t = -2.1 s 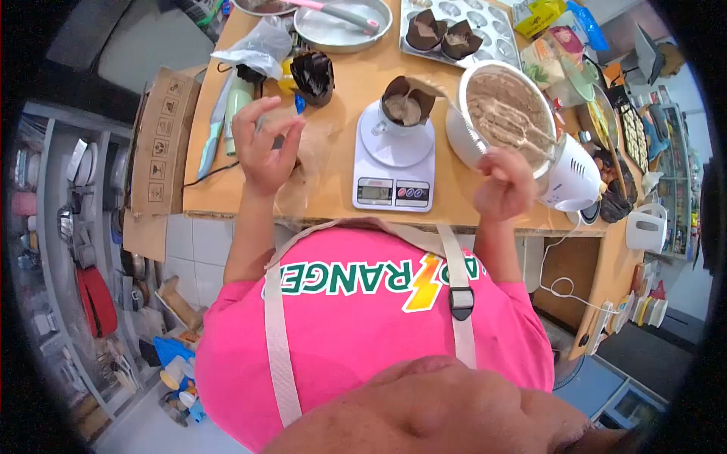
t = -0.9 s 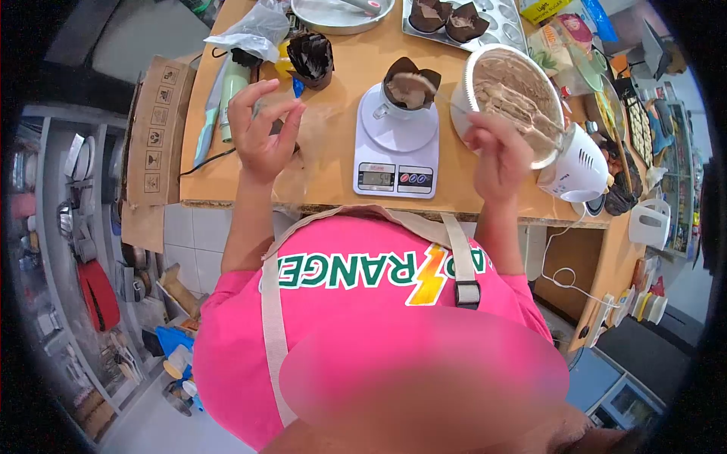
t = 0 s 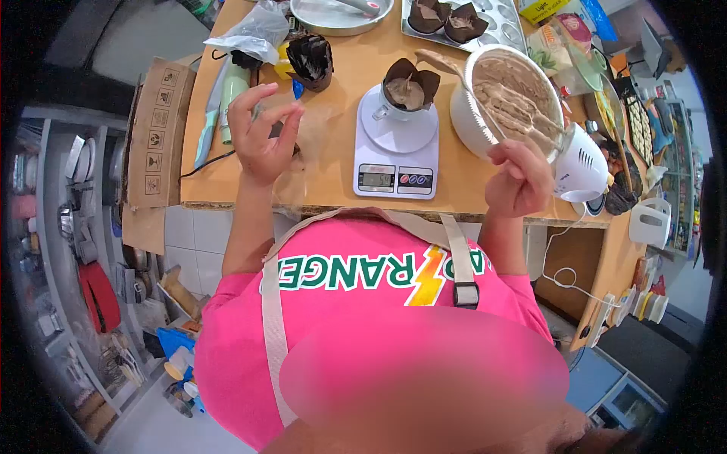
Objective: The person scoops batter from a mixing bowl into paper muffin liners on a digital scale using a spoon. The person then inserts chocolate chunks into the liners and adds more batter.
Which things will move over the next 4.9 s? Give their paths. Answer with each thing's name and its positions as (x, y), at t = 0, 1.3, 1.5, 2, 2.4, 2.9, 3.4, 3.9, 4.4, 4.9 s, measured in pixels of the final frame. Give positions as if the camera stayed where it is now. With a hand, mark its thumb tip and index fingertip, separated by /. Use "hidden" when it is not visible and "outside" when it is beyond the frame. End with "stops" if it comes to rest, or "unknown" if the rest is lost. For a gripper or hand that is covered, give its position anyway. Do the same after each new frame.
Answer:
metal spoon: (473, 98) (471, 97) (447, 102) (511, 92) (544, 127) (533, 122) (579, 141) (550, 137) (580, 115) (558, 102)
left hand: (299, 107)/(291, 102) (299, 108)/(291, 103) (297, 108)/(291, 103) (299, 106)/(294, 102) (302, 104)/(296, 100) (300, 109)/(294, 104) (314, 102)/(308, 96) (308, 101)/(303, 96) unknown
right hand: (510, 153)/(498, 133) (524, 148)/(512, 124) (479, 132)/(472, 119) (568, 154)/(554, 127) (564, 156)/(564, 138) (534, 156)/(533, 136) (604, 180)/(595, 166) (580, 151)/(572, 151) (604, 118)/(598, 111) (571, 89)/(573, 95)

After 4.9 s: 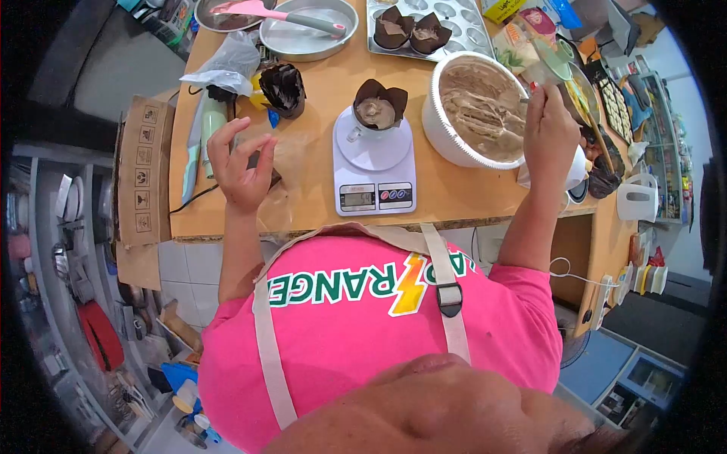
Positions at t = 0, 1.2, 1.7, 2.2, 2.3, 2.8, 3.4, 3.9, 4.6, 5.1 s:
metal spoon: (524, 101) (467, 84) (504, 98) (411, 116) (403, 121) (414, 124) (410, 126) (407, 127) (468, 106) (451, 107)
right hand: (535, 86)/(538, 92) (468, 73)/(471, 75) (561, 105)/(544, 102) (432, 143)/(431, 126) (425, 144)/(423, 129) (427, 159)/(429, 139) (432, 157)/(437, 141) (433, 153)/(436, 139) (542, 146)/(520, 124) (521, 145)/(501, 123)

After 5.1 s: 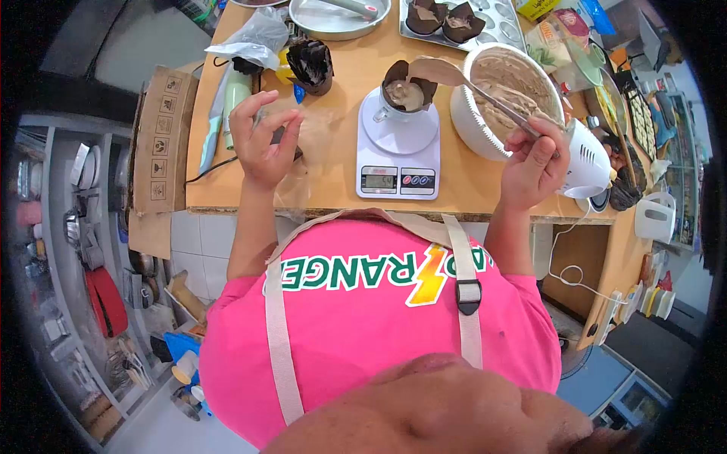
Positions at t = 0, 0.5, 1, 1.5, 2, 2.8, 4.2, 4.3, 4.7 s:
metal spoon: (483, 94) (444, 104) (503, 84) (572, 124) (511, 147) stops
batter-filled brown paper liner: (407, 90) (407, 90) (407, 90) (407, 90) (407, 90) (416, 88) (502, 33) stops
left hand: (299, 114)/(292, 109) (298, 115)/(291, 112) (299, 114)/(292, 109) (307, 112)/(300, 107) (374, 118)/(376, 94) (400, 106)/(398, 99) (490, 25)/(491, 29) (487, 26)/(488, 29) (488, 32)/(489, 33)
right hand: (551, 140)/(533, 116) (465, 127)/(467, 115) (571, 134)/(551, 110) (621, 184)/(607, 160) (562, 135)/(560, 118) (420, 68)/(419, 64) (513, 28)/(511, 26) (512, 29)/(510, 27) (510, 33)/(511, 31)

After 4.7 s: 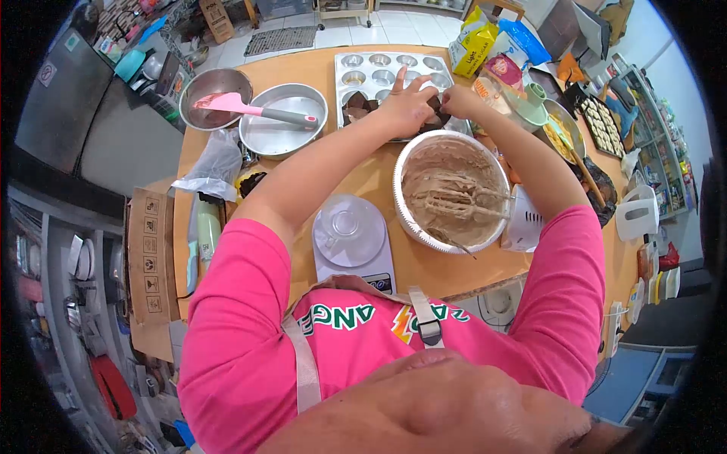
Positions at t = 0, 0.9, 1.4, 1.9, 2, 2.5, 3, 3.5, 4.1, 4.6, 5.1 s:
stack of brown paper liners: (251, 184) (251, 184) (251, 184) (251, 184) (251, 184) (264, 195) (310, 218) (342, 256) (341, 283) (341, 313) (325, 312)
left hand: (420, 118)/(420, 118) (420, 117)/(421, 116) (305, 91)/(303, 77) (238, 215)/(238, 197) (240, 219)/(241, 199) (262, 214)/(256, 200) (295, 248)/(290, 216) (319, 294)/(302, 260) (321, 329)/(341, 327) (318, 354)/(330, 347) (314, 359)/(309, 338)
right hand: (444, 107)/(445, 103) (438, 107)/(444, 104) (451, 69)/(452, 62) (506, 215)/(505, 195) (515, 223)/(516, 204) (515, 241)/(516, 228) (387, 277)/(398, 241) (347, 300)/(362, 229) (334, 308)/(356, 235) (332, 332)/(353, 269) (320, 333)/(330, 277)

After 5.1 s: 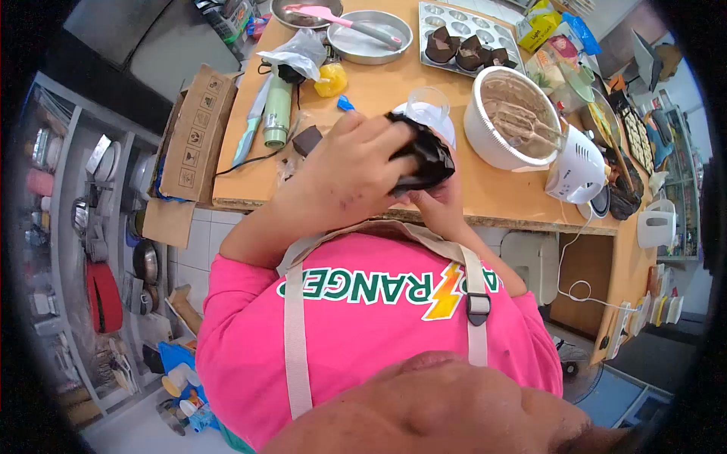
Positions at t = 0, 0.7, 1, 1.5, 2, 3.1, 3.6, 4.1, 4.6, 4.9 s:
stack of brown paper liners: (420, 154) (402, 165) (421, 167) (379, 58) (362, 72) (371, 74) (371, 74) (370, 69) (373, 49) (373, 49)
empty brown paper liner: hidden hidden hidden hidden hidden hidden hidden hidden (366, 52) (368, 20)
left hand: (402, 196)/(408, 164) (376, 202)/(382, 194) (396, 197)/(400, 184) (380, 85)/(379, 73) (364, 84)/(357, 82) (359, 70)/(362, 72) (357, 76)/(358, 75) (359, 66)/(360, 61) (352, 54)/(348, 45) (368, 23)/(355, 19)
right hand: (399, 189)/(429, 125) (390, 195)/(416, 132) (409, 183)/(441, 135) (436, 155)/(481, 115) (464, 186)/(492, 165) (461, 191)/(485, 169) stops

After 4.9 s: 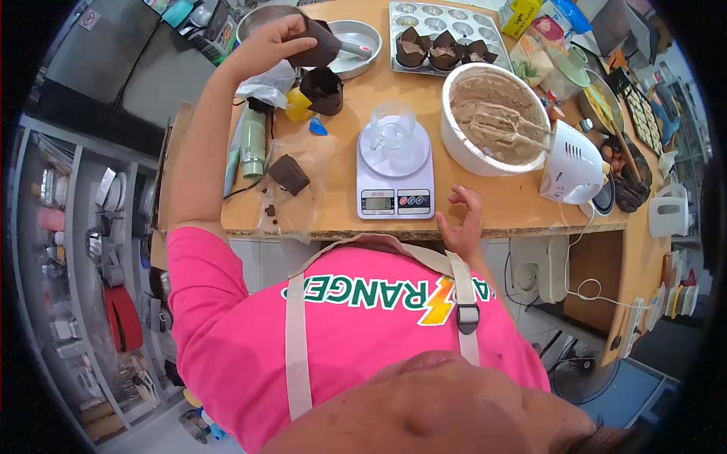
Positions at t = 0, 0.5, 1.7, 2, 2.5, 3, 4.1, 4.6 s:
empty brown paper liner: (314, 43) (402, 108) (401, 113) (404, 112) (399, 114) (391, 113) stops
left hand: (313, 46)/(301, 44) (400, 127)/(389, 113) (386, 122)/(390, 113) (386, 127)/(383, 113) (371, 133)/(378, 123) (360, 139)/(378, 124) (359, 143)/(373, 127) (354, 142)/(369, 126)
right hand: (436, 209)/(459, 185) (437, 210)/(461, 185) (435, 211)/(459, 186) (436, 210)/(460, 186) (414, 184)/(417, 161) (417, 141)/(402, 123) (423, 163)/(398, 131) (425, 160)/(409, 131)

